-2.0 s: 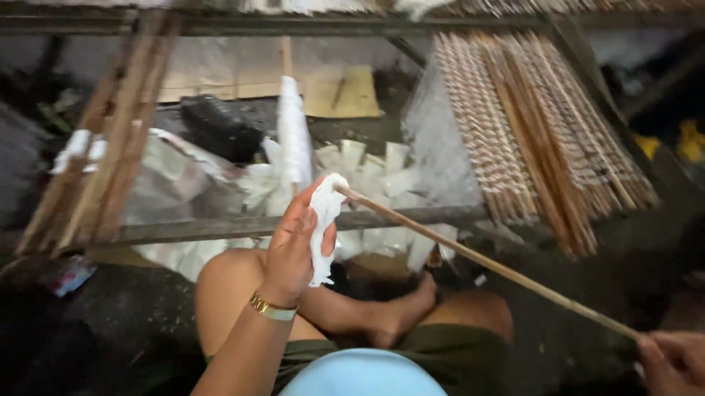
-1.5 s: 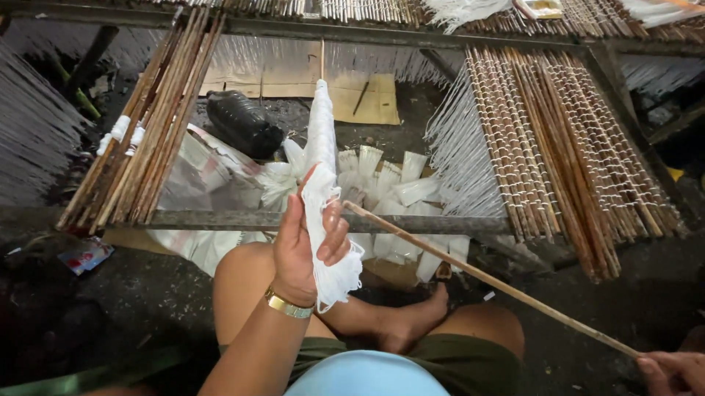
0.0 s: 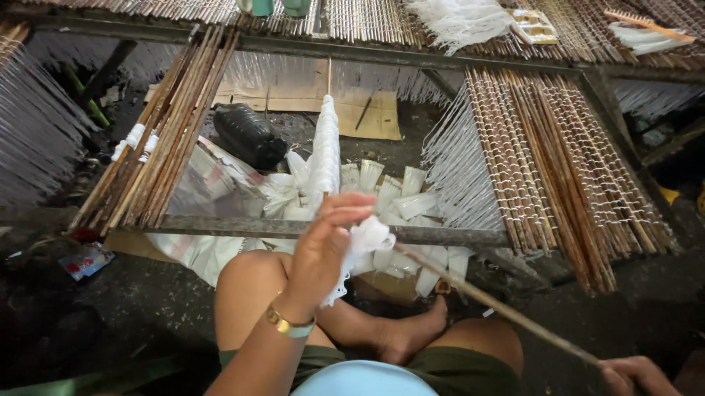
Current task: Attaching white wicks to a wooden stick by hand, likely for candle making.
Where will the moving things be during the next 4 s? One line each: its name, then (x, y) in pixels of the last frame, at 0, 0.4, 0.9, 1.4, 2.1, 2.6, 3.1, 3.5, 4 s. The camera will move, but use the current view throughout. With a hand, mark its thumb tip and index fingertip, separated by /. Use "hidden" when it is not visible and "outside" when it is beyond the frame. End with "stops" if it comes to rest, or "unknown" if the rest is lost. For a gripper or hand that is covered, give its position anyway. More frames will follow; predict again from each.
long wooden stick: (518, 319) (351, 236) (387, 264) (355, 240) (350, 258) (341, 245) (329, 231) stops
bundle of white wicks: (358, 251) (425, 294) (434, 313) (434, 311) (443, 311) (428, 312) (436, 312) (422, 308) (422, 306)
left hand: (345, 231)/(370, 215) (436, 298)/(422, 242) (319, 238)/(335, 224) (423, 309)/(424, 302) (434, 317)/(435, 316) (407, 329)/(388, 256) (427, 319)/(427, 302) (393, 275)/(408, 282) (389, 277)/(394, 279)
right hand: (605, 368)/(603, 366) (509, 326)/(498, 313) (484, 317)/(485, 286) (482, 318)/(459, 295) (437, 298)/(452, 300) (443, 298)/(456, 296) (462, 297)/(450, 282) (458, 306)/(455, 284) (459, 305)/(447, 283)

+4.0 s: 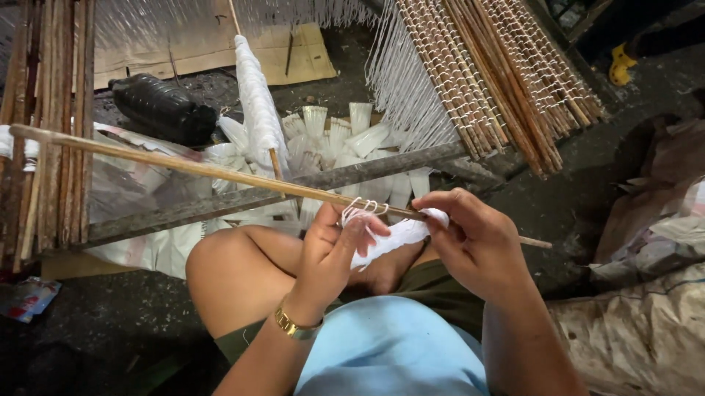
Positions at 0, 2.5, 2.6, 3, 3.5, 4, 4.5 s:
long wooden stick: (281, 186) hidden (384, 149) (321, 191) (316, 183) (288, 177) (287, 171)
bundle of white wicks: (399, 233) hidden (493, 232) (444, 238) (424, 233) (415, 229) (414, 228)
left hand: (359, 216)/(365, 216) (311, 218)/(316, 229) (379, 222)/(383, 230) (434, 233)/(439, 229) (374, 223)/(378, 213) (408, 229)/(406, 218) (408, 230)/(402, 227)

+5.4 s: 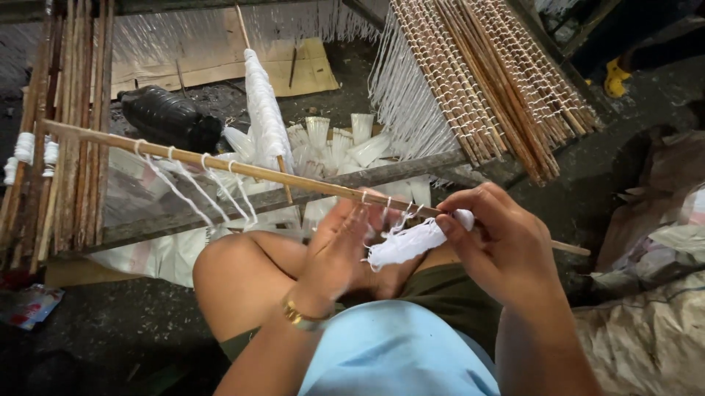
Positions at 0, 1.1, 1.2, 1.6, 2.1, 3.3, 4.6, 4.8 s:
long wooden stick: (317, 186) (405, 110) (405, 111) (315, 181) (298, 176) (290, 180) (286, 178) (283, 178)
bundle of white wicks: (416, 240) (488, 216) (492, 215) (436, 238) (443, 233) (434, 236) (423, 240) (423, 241)
left hand: (362, 215)/(373, 204) (278, 224)/(292, 239) (302, 236)/(305, 243) (423, 239)/(419, 200) (421, 229)/(431, 228) (414, 255)/(413, 227) (359, 209)/(365, 212) (369, 217)/(376, 216)
right hand: (443, 219)/(444, 214) (546, 162)/(546, 158) (541, 167)/(543, 161) (469, 230)/(457, 215) (474, 222)/(462, 214) (455, 224)/(447, 217) (450, 222)/(455, 216) (449, 223)/(451, 217)

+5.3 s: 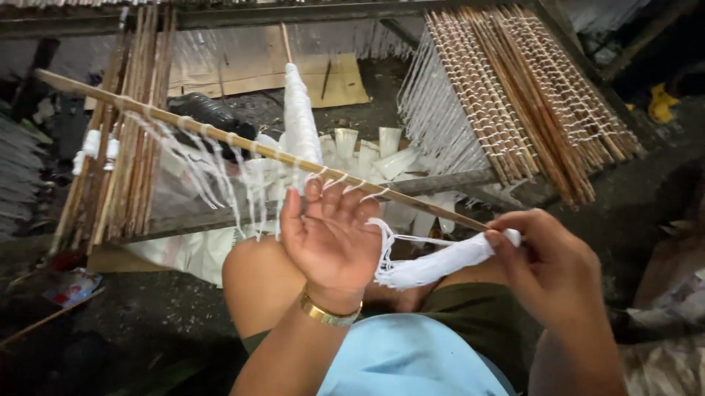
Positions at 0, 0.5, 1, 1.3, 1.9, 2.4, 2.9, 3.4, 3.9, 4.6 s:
long wooden stick: (314, 168) (381, 156) (346, 176) (328, 193) (320, 188) (315, 188) (316, 183) (316, 181) (313, 176) (310, 177)
bundle of white wicks: (446, 261) (497, 240) (502, 248) (477, 269) (473, 258) (469, 266) (468, 262) (467, 259) (476, 253) (469, 258)
left hand: (298, 190)/(316, 198) (309, 202)/(326, 229) (442, 239)/(457, 226) (436, 230)/(452, 217) (446, 244)/(463, 247) (421, 270)/(434, 228) (414, 225)/(432, 227) (422, 223)/(437, 232) (466, 240)/(474, 237) (387, 222)/(387, 214)
right hand: (492, 236)/(493, 233) (547, 210)/(550, 203) (548, 245)/(539, 226) (541, 254)/(516, 240) (519, 244)/(503, 239) (483, 244)/(503, 246) (488, 240)/(506, 241) (483, 238)/(502, 239) (475, 242)/(492, 234) (500, 236)/(484, 224)

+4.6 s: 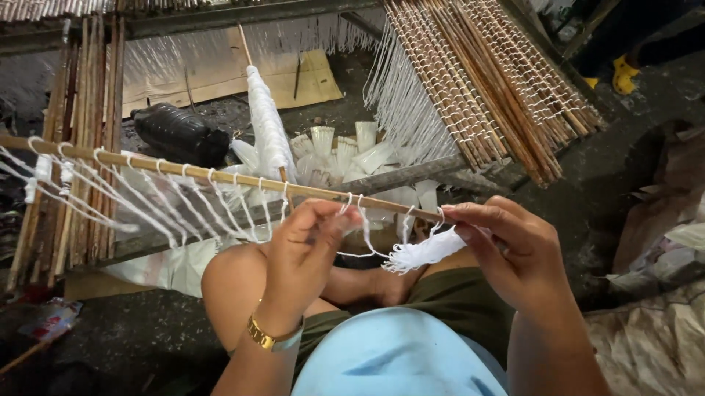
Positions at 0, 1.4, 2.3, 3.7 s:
long wooden stick: (264, 184) (277, 117) (274, 183) (278, 162)
bundle of white wicks: (432, 249) (445, 226) (428, 237) (428, 236)
left hand: (351, 221)/(351, 213) (297, 234)/(314, 252) (427, 230)/(427, 221) (409, 225)/(421, 226)
right hand: (460, 224)/(443, 214) (504, 164)/(496, 168) (453, 219)/(442, 212) (456, 216)/(442, 208)

